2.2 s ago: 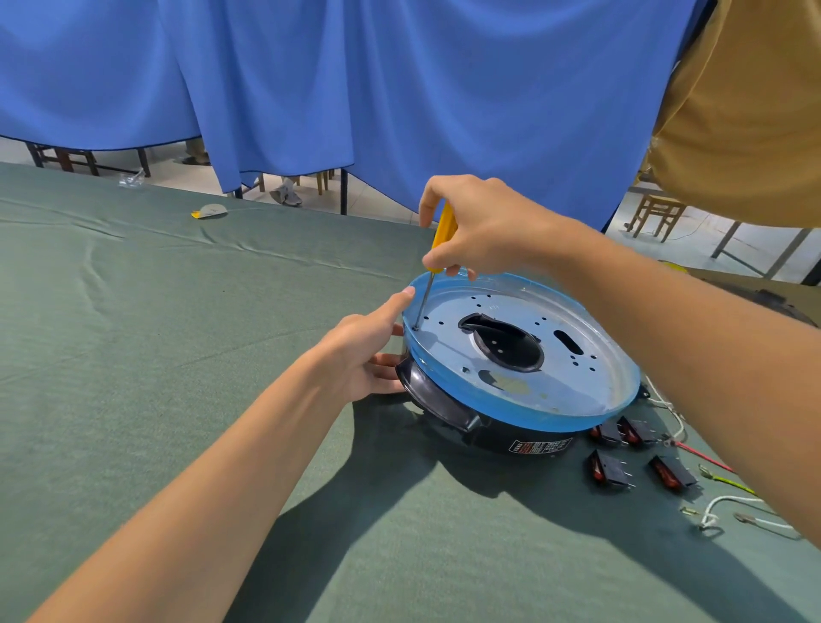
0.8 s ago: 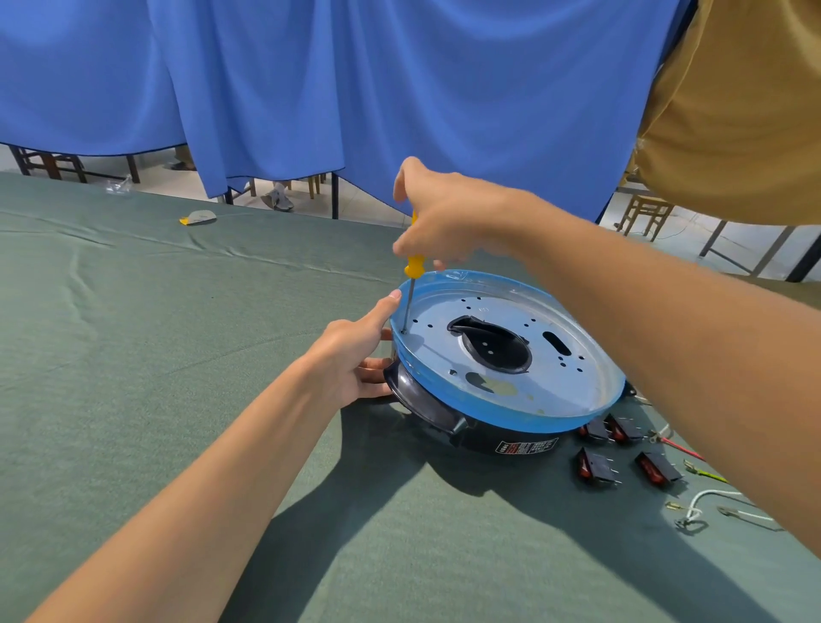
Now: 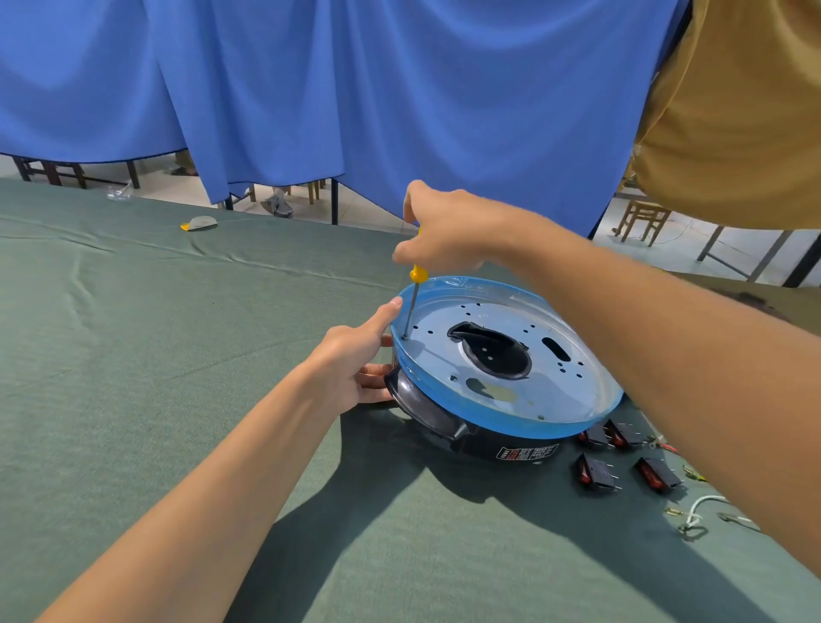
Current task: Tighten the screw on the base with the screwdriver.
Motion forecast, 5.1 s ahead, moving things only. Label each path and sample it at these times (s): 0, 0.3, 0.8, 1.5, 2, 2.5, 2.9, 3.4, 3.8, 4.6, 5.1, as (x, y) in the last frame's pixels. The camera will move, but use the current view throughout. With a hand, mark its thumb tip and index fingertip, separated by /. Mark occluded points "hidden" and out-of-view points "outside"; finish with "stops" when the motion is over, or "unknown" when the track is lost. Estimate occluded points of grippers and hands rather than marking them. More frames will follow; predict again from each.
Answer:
yellow-handled screwdriver: (418, 274) (419, 274) (418, 275) (416, 285) (414, 292) stops
left hand: (406, 300)/(401, 342) (405, 300)/(400, 341) (406, 299)/(402, 341) (406, 305)/(401, 345) (394, 317)/(392, 349) (391, 330)/(412, 324) (416, 323)/(411, 320) (411, 324)/(412, 316) (408, 322)/(412, 319) (412, 322)/(418, 322) (414, 315)/(417, 320)
right hand: (403, 247)/(416, 229) (404, 252)/(414, 227) (395, 245)/(415, 224) (409, 272)/(429, 265) (398, 280)/(418, 278) (394, 290)/(411, 277) (403, 266)/(412, 278) (400, 281)/(412, 285) (398, 293)/(404, 292) (403, 298)/(417, 296) (397, 285)/(418, 291)

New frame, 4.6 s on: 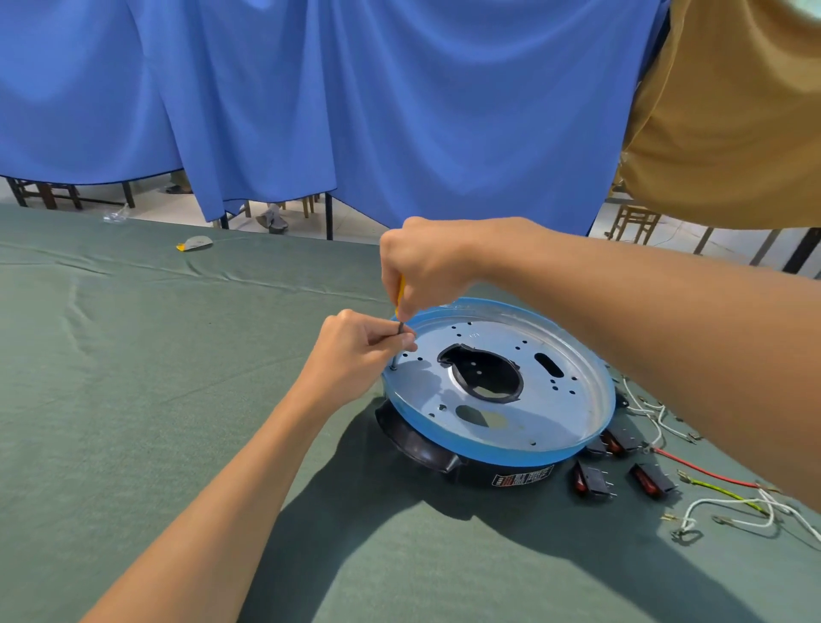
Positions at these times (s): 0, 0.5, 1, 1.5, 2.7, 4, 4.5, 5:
right hand: (396, 313)/(410, 311) (390, 300)/(411, 306) (383, 309)/(397, 289) (393, 308)/(406, 288) (386, 296)/(401, 298) (371, 284)/(403, 282) (388, 294)/(400, 287) (384, 302)/(400, 290)

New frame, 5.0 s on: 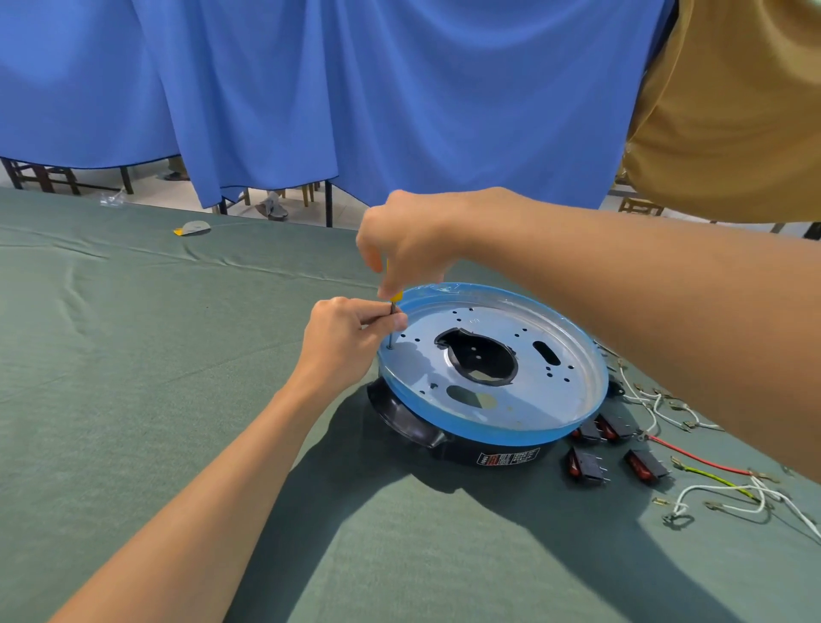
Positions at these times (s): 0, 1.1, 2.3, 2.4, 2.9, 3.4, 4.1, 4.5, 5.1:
left hand: (399, 314)/(403, 320) (393, 311)/(395, 305) (394, 311)/(398, 307) (396, 312)/(399, 308) (395, 312)/(399, 311) stops
right hand: (381, 287)/(397, 275) (377, 273)/(397, 268) (378, 255)/(396, 247) (383, 259)/(404, 254) (378, 251)/(399, 252) (381, 254)/(384, 241) (376, 267)/(389, 247) (385, 262)/(380, 237) (379, 262)/(379, 241)

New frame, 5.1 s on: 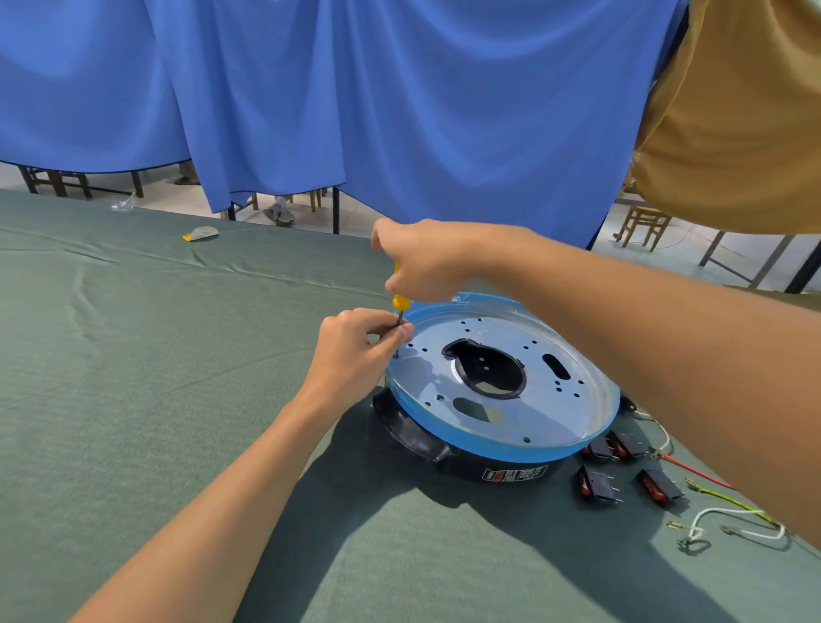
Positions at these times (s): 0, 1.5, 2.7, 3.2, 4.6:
right hand: (388, 274)/(388, 252) (395, 288)/(412, 292) (407, 296)/(410, 287) (406, 304)/(420, 293) (399, 280)/(419, 289)

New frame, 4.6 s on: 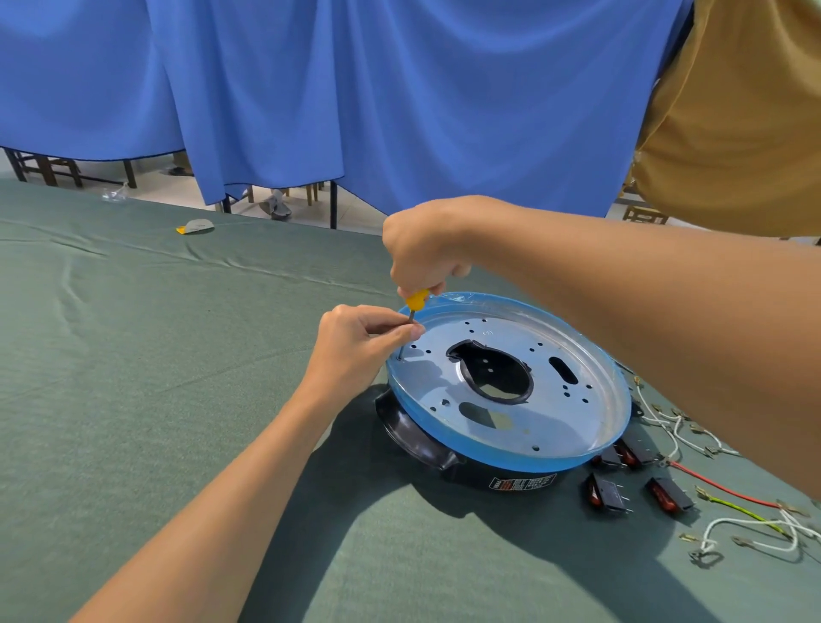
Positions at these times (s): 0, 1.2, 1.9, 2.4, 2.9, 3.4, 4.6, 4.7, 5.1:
yellow-handled screwdriver: (416, 302) (417, 300) (417, 301) (408, 311) (418, 304) (416, 308) (487, 302) (536, 303) (578, 317)
left hand: (416, 329)/(415, 321) (417, 330)/(415, 322) (414, 332)/(409, 318) (410, 328)/(411, 321) (355, 322)/(377, 311) (362, 338)/(384, 351) (385, 363)/(392, 368) (383, 361)/(394, 366) (393, 358)/(399, 358)
right hand: (403, 278)/(424, 288) (400, 285)/(419, 290) (400, 290)/(413, 293) (402, 299)/(410, 289) (405, 290)/(425, 301) (419, 293)/(436, 315) (500, 284)/(495, 328) (549, 285)/(543, 334) (601, 304)/(581, 349)

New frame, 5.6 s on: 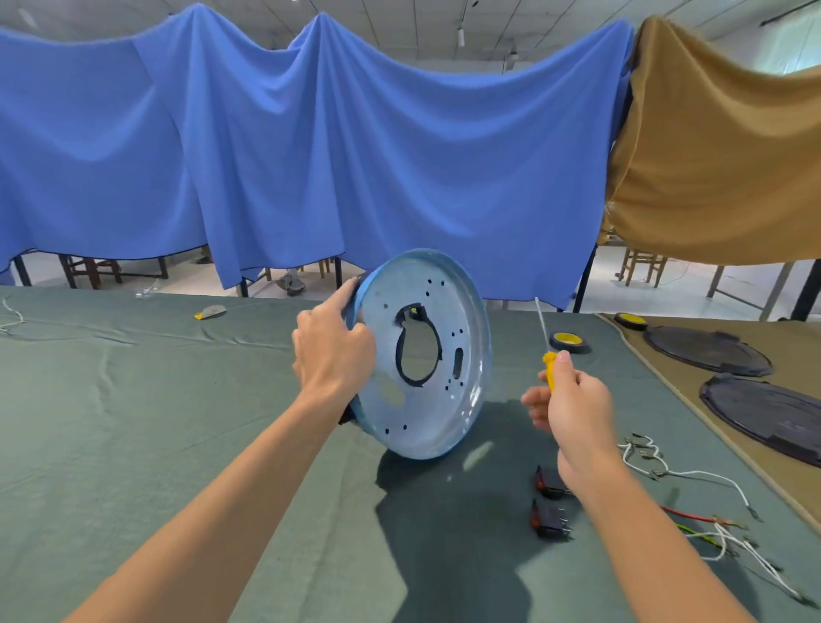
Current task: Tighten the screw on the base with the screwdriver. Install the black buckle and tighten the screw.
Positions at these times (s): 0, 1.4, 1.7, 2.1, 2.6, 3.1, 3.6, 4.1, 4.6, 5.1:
yellow-handled screwdriver: (550, 360) (530, 398) (518, 399) (510, 396) (519, 436) (510, 429) stops
round blue and black appliance base: (413, 355) (423, 400) (411, 403) (394, 391) (399, 390) stops
small metal nut: hidden hidden hidden hidden hidden (565, 408) (546, 385) (468, 372) stops
left hand: (352, 319)/(360, 270) (445, 424)/(443, 402) (481, 422)/(464, 406) (433, 401)/(432, 392) (461, 387)/(454, 373) (463, 380)/(456, 370) (461, 382)/(453, 373) (458, 384)/(448, 384) stops
right hand: (564, 351)/(536, 377) (523, 392)/(522, 417) (508, 391)/(498, 409) (504, 389)/(494, 409) (500, 416)/(510, 421) (568, 414)/(562, 411) (547, 383)/(540, 383) (472, 367)/(468, 366) (480, 368)/(463, 366) (480, 367)/(464, 364)

